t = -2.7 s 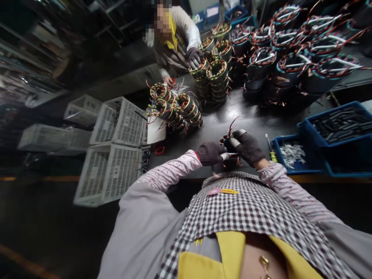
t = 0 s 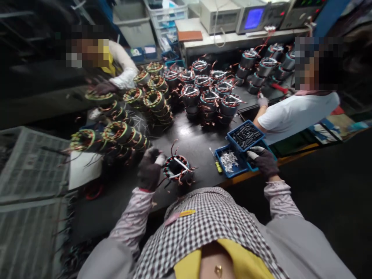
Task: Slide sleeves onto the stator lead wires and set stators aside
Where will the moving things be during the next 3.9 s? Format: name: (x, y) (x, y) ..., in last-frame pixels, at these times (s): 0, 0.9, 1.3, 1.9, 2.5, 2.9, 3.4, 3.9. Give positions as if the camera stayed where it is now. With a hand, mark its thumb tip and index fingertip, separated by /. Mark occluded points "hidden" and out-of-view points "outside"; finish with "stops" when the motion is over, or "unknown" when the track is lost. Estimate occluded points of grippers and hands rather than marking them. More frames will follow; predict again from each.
right hand: (245, 152)/(248, 152) (194, 166)/(198, 165) unknown

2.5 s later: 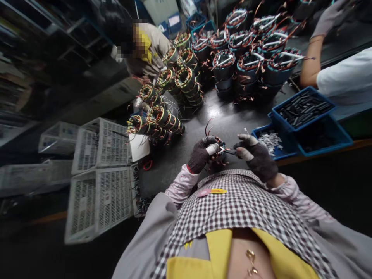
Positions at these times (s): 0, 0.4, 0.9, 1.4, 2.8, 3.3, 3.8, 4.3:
left hand: (224, 147)/(220, 144) (217, 143)/(211, 139) (217, 141)/(211, 140) (219, 142)/(211, 141) (219, 141)/(211, 139) stops
right hand: (232, 150)/(231, 141) (239, 151)/(238, 149) (232, 151)/(232, 151) (231, 150)/(231, 150) unknown

